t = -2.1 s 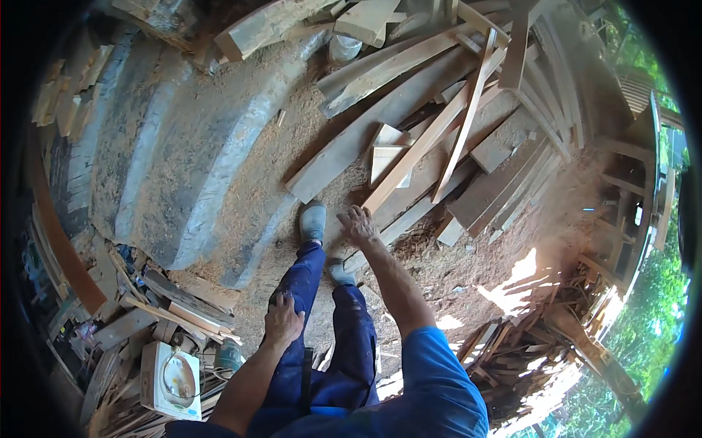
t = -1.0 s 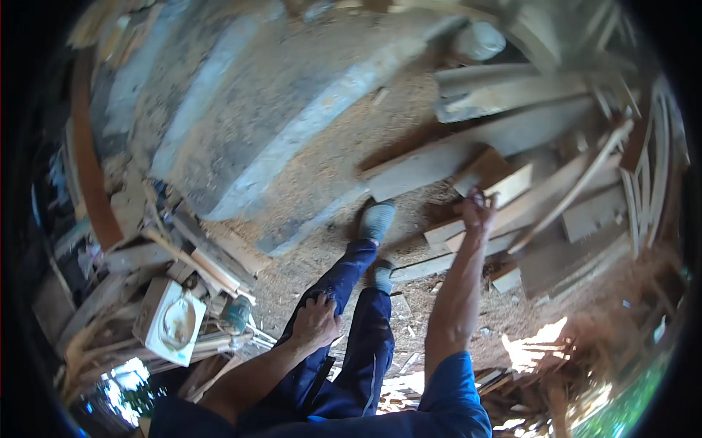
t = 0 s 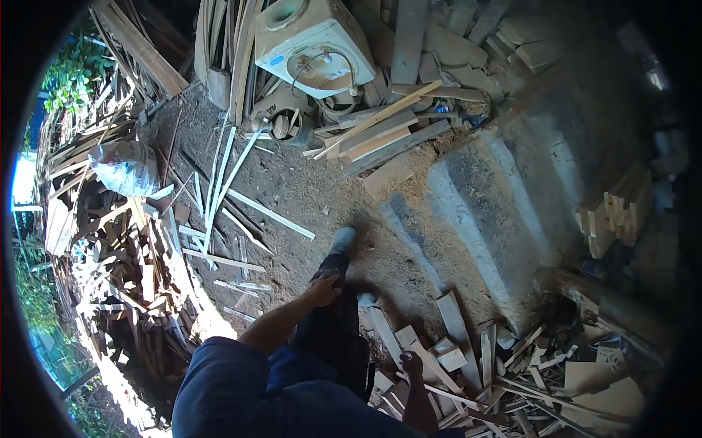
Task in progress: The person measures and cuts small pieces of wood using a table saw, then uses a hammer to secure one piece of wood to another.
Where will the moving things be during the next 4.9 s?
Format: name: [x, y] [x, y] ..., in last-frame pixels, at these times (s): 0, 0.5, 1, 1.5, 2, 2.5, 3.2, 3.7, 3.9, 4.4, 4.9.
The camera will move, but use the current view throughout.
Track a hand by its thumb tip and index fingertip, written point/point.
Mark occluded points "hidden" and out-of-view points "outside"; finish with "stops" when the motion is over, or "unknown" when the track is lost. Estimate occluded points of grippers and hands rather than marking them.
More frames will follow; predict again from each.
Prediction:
square plywood board with holes: hidden [434, 69] [434, 69] [434, 69] [442, 76] [448, 74] [158, 238] outside outside outside outside
left hand: [341, 289]/[336, 278] [276, 321]/[275, 317] [277, 260]/[278, 260] [267, 286]/[266, 289] [276, 276]/[275, 274] [297, 258]/[297, 265] [174, 265]/[167, 249] outside outside outside outside
right hand: [399, 355]/[401, 353] [346, 287]/[352, 280] [352, 248]/[357, 239] [424, 111]/[426, 111] [440, 82]/[456, 92] [465, 86]/[463, 85] [203, 192]/[200, 191] [187, 426]/[179, 416] outside outside outside

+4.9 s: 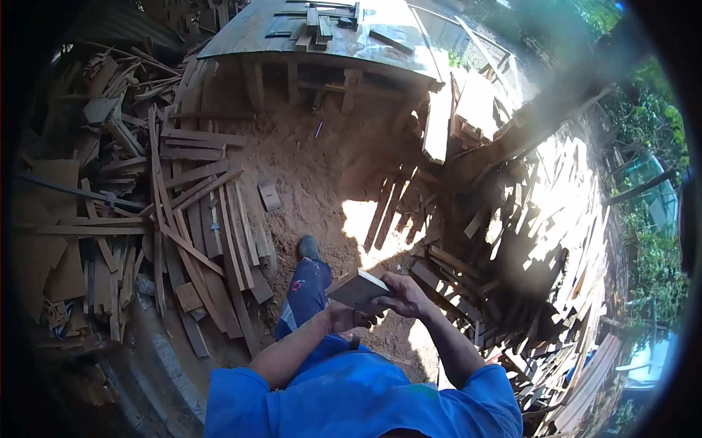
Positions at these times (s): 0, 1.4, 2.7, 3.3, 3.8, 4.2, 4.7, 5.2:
square plywood board with holes: [359, 293] [397, 45] [386, 17] [372, 16] [374, 17] [373, 15] stops
short wooden slat: [391, 42] [391, 42] [382, 19] stops
left hand: [365, 296]/[381, 302] [309, 40]/[306, 51] [352, 14]/[351, 9] [363, 26]/[365, 16] [358, 21]/[360, 19] [359, 18]/[361, 17] stops
right hand: [372, 305]/[377, 289] [398, 55]/[402, 53] [392, 25]/[388, 20] [374, 23]/[372, 23] [382, 25]/[378, 23] [381, 23]/[380, 22] [378, 21]/[377, 21] [376, 18]/[376, 19]

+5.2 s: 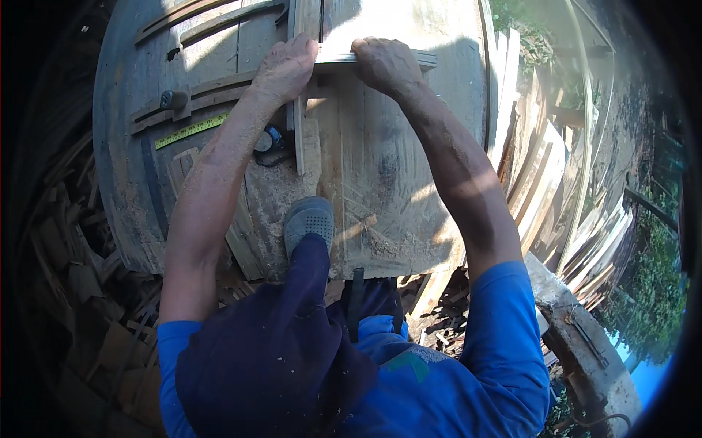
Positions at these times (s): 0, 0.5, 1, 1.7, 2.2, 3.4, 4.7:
square plywood board with holes: [338, 60] [339, 51] [339, 44] [341, 33] [339, 27] [341, 17] [431, 133]
short wooden slat: [373, 54] [373, 44] [373, 38] [375, 28] [373, 21] [376, 10] [422, 162]
left hand: [302, 60]/[307, 52] [301, 50]/[310, 40] [305, 45]/[307, 39] [306, 32]/[315, 26] [301, 29]/[310, 21] [310, 14]/[315, 8] [372, 152]/[377, 72]
right hand: [362, 55]/[361, 53] [361, 48]/[364, 42] [361, 45]/[358, 33] [364, 29]/[361, 24] [363, 24]/[361, 20] [366, 19]/[365, 12] [448, 158]/[430, 130]

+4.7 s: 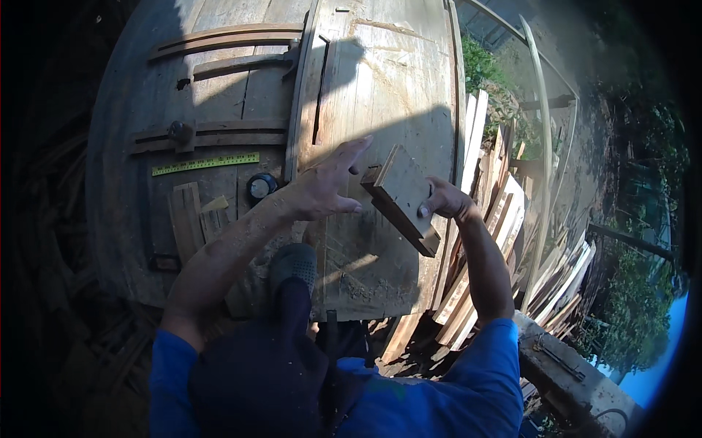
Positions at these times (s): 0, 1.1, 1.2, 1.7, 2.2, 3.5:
square plywood board with holes: [406, 192] [337, 191] [335, 186] [326, 175] [332, 171] [329, 148]
short wooden slat: [397, 217] [353, 177] [353, 173] [352, 160] [355, 158] [355, 135]
left hand: [360, 208]/[369, 139] [293, 172]/[310, 150] [293, 175]/[313, 149] [298, 178]/[308, 151] [302, 168]/[307, 153] [299, 139]/[301, 136]
right hand: [420, 213]/[405, 189] [361, 194]/[361, 188] [358, 188]/[359, 183] [346, 172]/[347, 166] [354, 172]/[348, 161] [351, 147]/[351, 142]

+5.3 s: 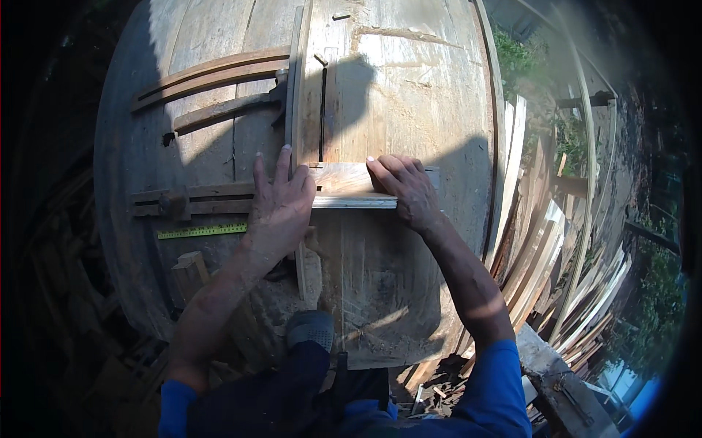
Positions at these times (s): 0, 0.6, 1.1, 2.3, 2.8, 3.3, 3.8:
square plywood board with holes: [351, 204] [351, 179] [352, 168] [349, 146] [350, 140] [349, 132] [350, 124]
short wooden slat: [366, 177] [367, 161] [367, 151] [365, 128] [365, 121] [365, 114] [366, 106]
left hand: [294, 206]/[303, 178] [287, 181]/[300, 159] [294, 168]/[302, 149] [292, 150]/[300, 130] [298, 142]/[300, 125] [292, 137]/[305, 113] [288, 128]/[305, 104]
right hand: [388, 187]/[373, 159] [386, 163]/[371, 142] [382, 155]/[373, 133] [375, 154]/[372, 116] [377, 148]/[372, 109] [388, 146]/[371, 100] [384, 137]/[373, 97]

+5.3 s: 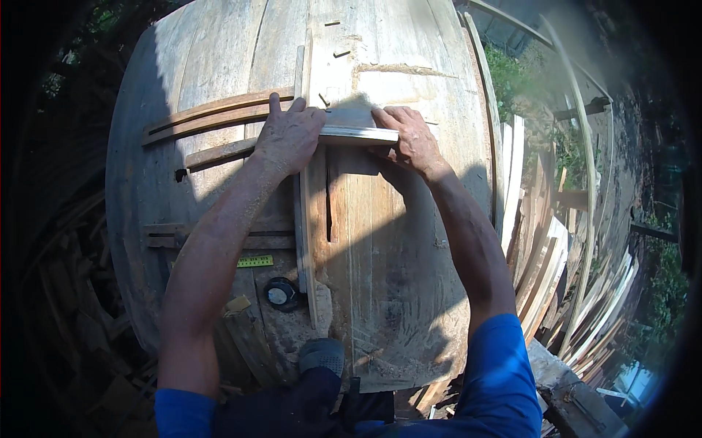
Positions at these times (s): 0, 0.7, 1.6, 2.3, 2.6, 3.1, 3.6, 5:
square plywood board with holes: [356, 136] [381, 344] [359, 277] [360, 274] [359, 282] [357, 282] [360, 273] [358, 215]
short wooden slat: [371, 118] [448, 230] [378, 258] [377, 254] [376, 250] [373, 253] [375, 251] [374, 194]
left hand: [307, 133]/[314, 117] [357, 331]/[354, 324] [321, 284]/[320, 278] [319, 274]/[321, 265] [323, 281]/[324, 271] [318, 284]/[319, 272] [317, 273]/[320, 263] [310, 226]/[312, 215]
right hand: [387, 150]/[376, 109] [457, 258]/[459, 228] [406, 265]/[389, 247] [402, 262]/[384, 238] [398, 257]/[380, 233] [392, 260]/[376, 236] [390, 256]/[377, 230] [392, 200]/[374, 177]

